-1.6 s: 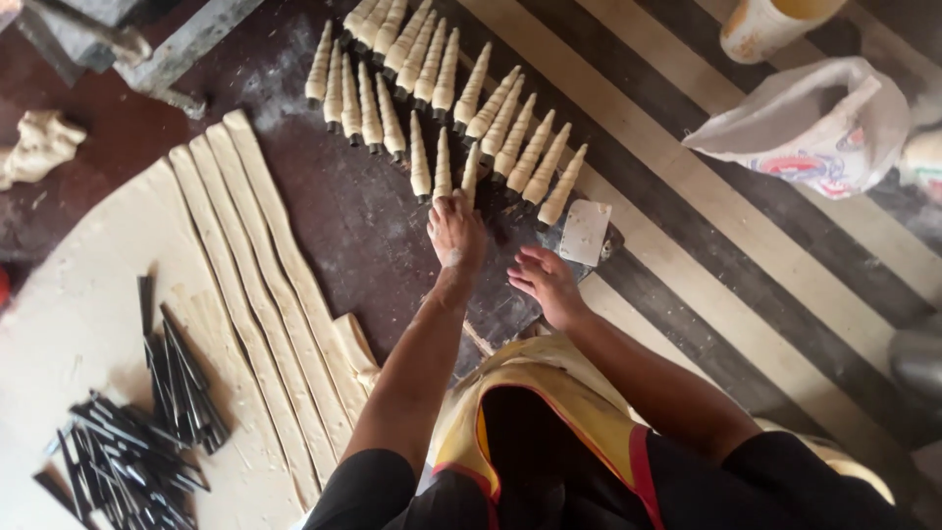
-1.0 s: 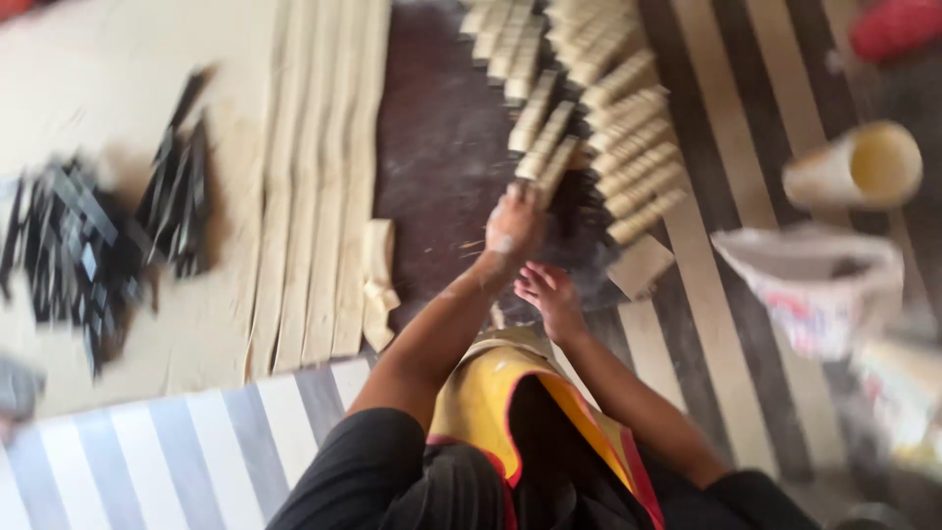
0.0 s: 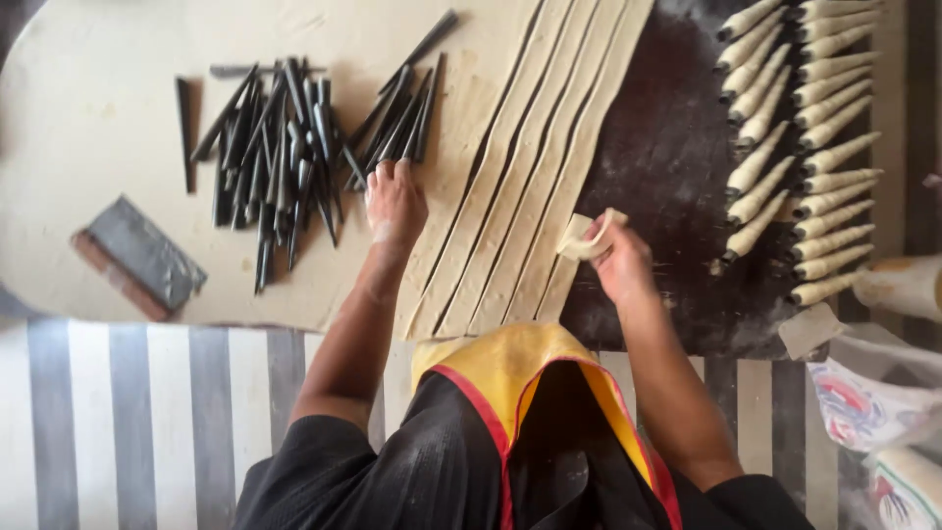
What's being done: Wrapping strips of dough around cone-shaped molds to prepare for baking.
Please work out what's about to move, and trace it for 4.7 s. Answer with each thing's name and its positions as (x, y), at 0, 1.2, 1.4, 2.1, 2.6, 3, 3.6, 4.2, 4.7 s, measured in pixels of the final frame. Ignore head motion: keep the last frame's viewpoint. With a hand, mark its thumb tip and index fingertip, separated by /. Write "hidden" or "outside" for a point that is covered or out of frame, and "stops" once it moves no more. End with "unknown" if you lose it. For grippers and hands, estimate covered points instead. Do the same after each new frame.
dark metal cone mold: hidden (584, 206) (573, 207) (563, 259) (558, 262) (560, 260) (558, 257) (579, 258) (581, 255)
strip of dough: (586, 236) (550, 231) (561, 259) (577, 278) (569, 278) (567, 281) (577, 284) (573, 289) (567, 287)
left hand: (416, 186)/(410, 167) (553, 241)/(542, 232) (544, 236)/(540, 223) (537, 270)/(542, 254) (532, 280)/(545, 282) (530, 279)/(536, 270) (529, 279)/(538, 262) (543, 273)/(551, 265) (536, 258)/(543, 255)
right hand: (623, 219)/(607, 217) (544, 254)/(541, 247) (588, 248)/(577, 239) (610, 255)/(598, 249) (601, 248)/(591, 236) (599, 247)/(587, 234) (605, 254)/(594, 231) (600, 249)/(586, 234) (594, 256)/(585, 240)

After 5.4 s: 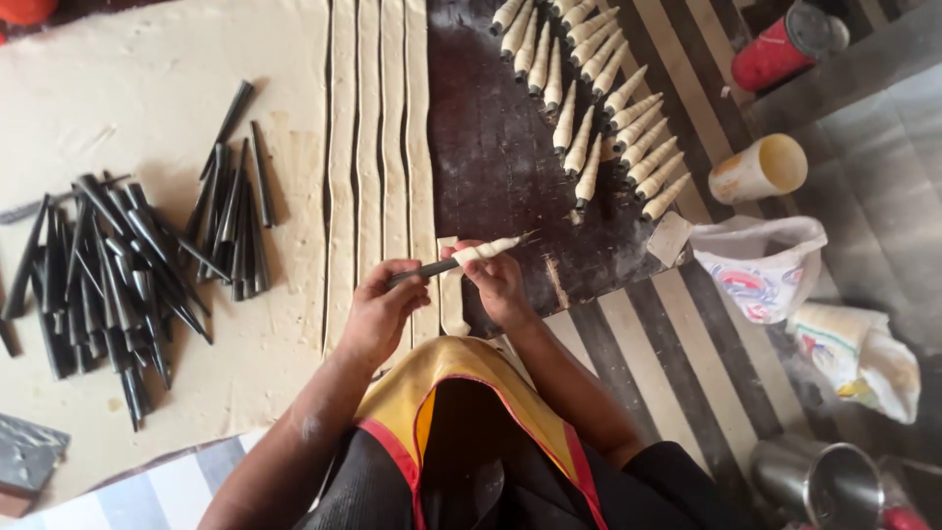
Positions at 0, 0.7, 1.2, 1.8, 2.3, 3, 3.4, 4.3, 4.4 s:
dark metal cone mold: (459, 259) (450, 266) (451, 266) (457, 253) (452, 263) (464, 260) (477, 248) stops
strip of dough: (450, 289) (451, 297) (449, 299) (451, 301) (448, 304) (445, 301) (446, 301) (450, 307) (450, 310)
left hand: (411, 272)/(418, 263) (414, 268)/(424, 266) (419, 260)/(423, 259) (419, 263)/(423, 258) (418, 262)/(423, 255) (416, 258)/(422, 256) (425, 258)/(424, 255) stops
right hand: (470, 263)/(460, 246) (468, 263)/(460, 242) (470, 261)/(461, 238) (461, 252)/(455, 229) (452, 262)/(447, 238) (443, 267)/(438, 244) (448, 257)/(441, 236) (447, 267)/(439, 246) (445, 271)/(437, 248)

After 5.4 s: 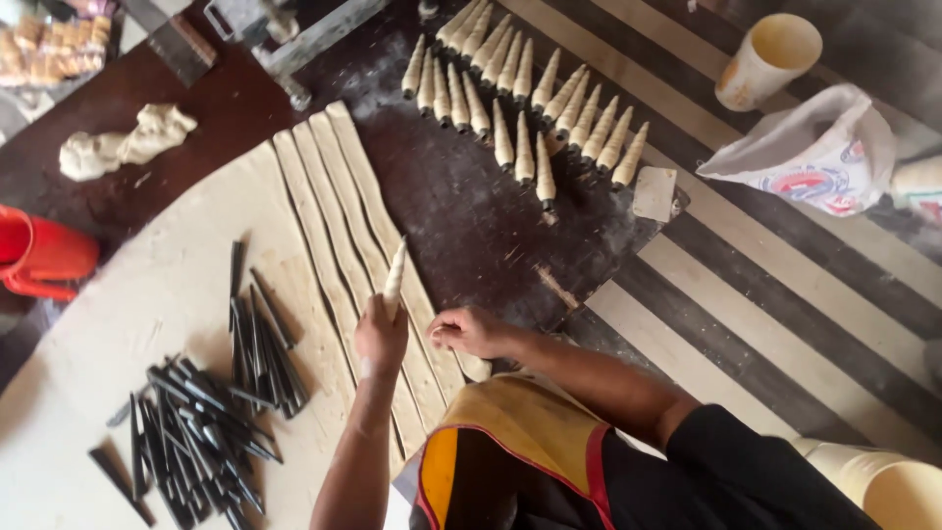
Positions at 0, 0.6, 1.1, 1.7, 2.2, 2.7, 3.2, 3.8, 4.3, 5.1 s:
dark metal cone mold: (395, 278) (594, 206) (577, 149) (552, 163) stops
dark metal cone mold: (272, 309) (272, 309) (272, 309) (272, 309) (272, 309) (281, 244) (437, 285) (420, 289) (430, 302) (438, 304)
strip of dough: (471, 361) (471, 361) (471, 361) (447, 327) (462, 271) (479, 290) (470, 292) (466, 294) (468, 299) (461, 306)
left hand: (403, 306)/(393, 304) (557, 264)/(539, 242) (559, 212)/(534, 187) (419, 364)/(409, 362) (356, 355)/(354, 354) (308, 282)/(295, 270) (420, 315)/(416, 291) (414, 303)/(407, 285) (413, 308)/(431, 305) (417, 312)/(444, 313)
right hand: (435, 335)/(429, 336) (547, 280)/(538, 274) (591, 231)/(582, 228) (472, 292)/(463, 288) (459, 225)/(453, 231) (468, 253)/(457, 255) (462, 250)/(453, 245) (450, 251)/(447, 251) (462, 253)/(451, 252) (459, 257)/(446, 253)

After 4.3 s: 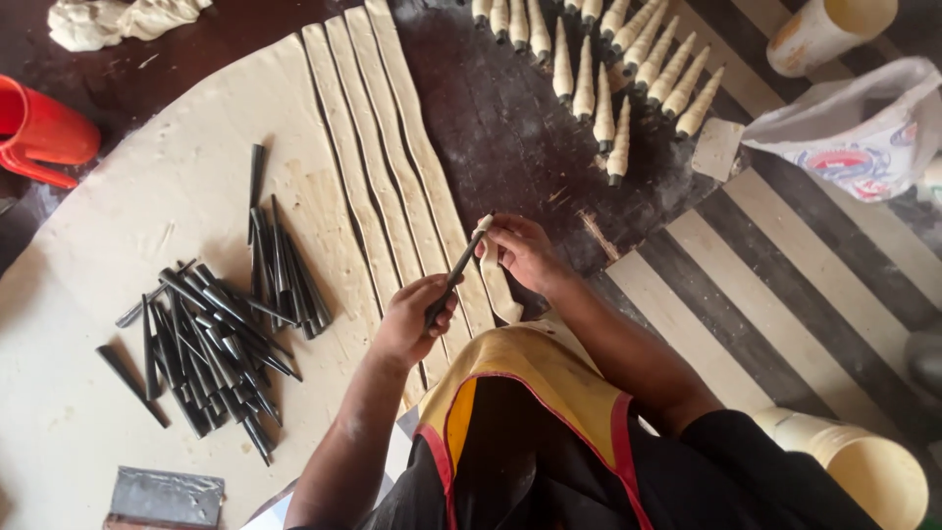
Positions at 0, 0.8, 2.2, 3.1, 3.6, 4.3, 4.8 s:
dark metal cone mold: (456, 275) (459, 279) (460, 253) (474, 245) (483, 240) (511, 258) (516, 259)
strip of dough: (495, 274) (489, 277) (483, 269) (485, 272) (490, 270) (515, 295) (518, 298)
left hand: (439, 282)/(457, 279) (443, 287)/(469, 288) (428, 264)/(440, 270) (440, 267)/(439, 264) (448, 262)/(452, 263) (466, 273)/(480, 273) (478, 276)/(487, 275)
right hand: (493, 228)/(482, 225) (489, 229)/(475, 223) (487, 226)/(473, 221) (483, 239)/(469, 229) (491, 239)/(478, 229) (506, 269)/(496, 254) (506, 275)/(496, 260)

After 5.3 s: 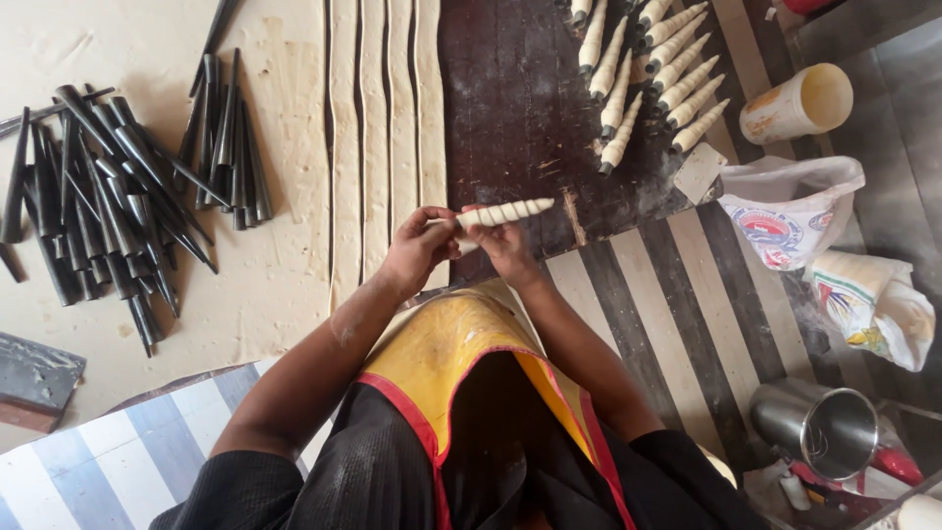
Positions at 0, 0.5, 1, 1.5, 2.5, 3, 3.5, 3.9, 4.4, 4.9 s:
dark metal cone mold: (499, 215) (503, 191) (508, 186) (523, 188) (611, 169) (611, 179) (598, 164) (573, 145) stops
dark metal cone mold: (213, 37) (213, 37) (213, 37) (213, 37) (213, 37) (213, 37) (213, 37) (213, 37) (213, 37) (248, 66)
strip of dough: (430, 118) (430, 118) (430, 118) (430, 118) (430, 118) (430, 118) (430, 118) (430, 118) (430, 118) outside
left hand: (447, 222)/(449, 218) (453, 222)/(448, 217) (452, 227)/(444, 216) (454, 218)/(455, 213) (558, 217)/(555, 206) (567, 225)/(555, 221) (566, 208)/(552, 204) (530, 219)/(523, 209) (255, 92)/(245, 85) outside
right hand: (473, 226)/(466, 212) (473, 219)/(465, 211) (466, 222)/(459, 216) (476, 223)/(465, 213) (558, 210)/(542, 204) (570, 213)/(559, 208) (567, 195)/(565, 182) (574, 215)/(576, 199) (488, 124)/(488, 114) outside

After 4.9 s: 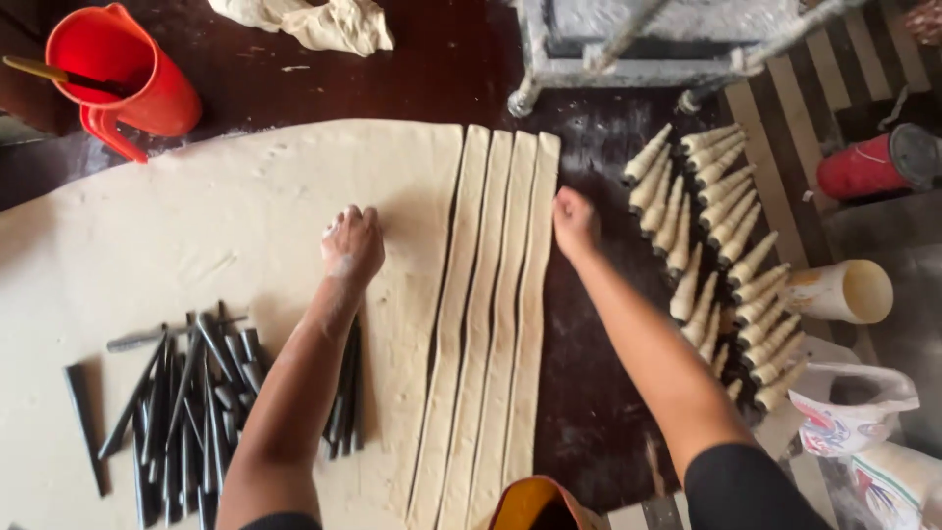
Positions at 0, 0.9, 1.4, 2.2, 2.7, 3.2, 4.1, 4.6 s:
dark metal cone mold: (380, 310) (467, 383) (557, 452) (526, 448) (541, 442) (531, 509) (506, 529) (500, 522)
strip of dough: (536, 294) (510, 397) (532, 384) (532, 408) (546, 461) (551, 450) (540, 433) (525, 415)
left hand: (372, 230)/(371, 222) (489, 424)/(482, 424) (552, 489)/(548, 482) (539, 479)/(531, 465) (532, 498)/(523, 473) outside/(512, 527) outside/(522, 525) outside
right hand: (555, 200)/(557, 199) (550, 435)/(524, 415) (532, 454)/(520, 415) (537, 473)/(525, 456) (555, 485)/(538, 469) (566, 490)/(551, 471) (559, 460)/(542, 453) (542, 456)/(521, 444)

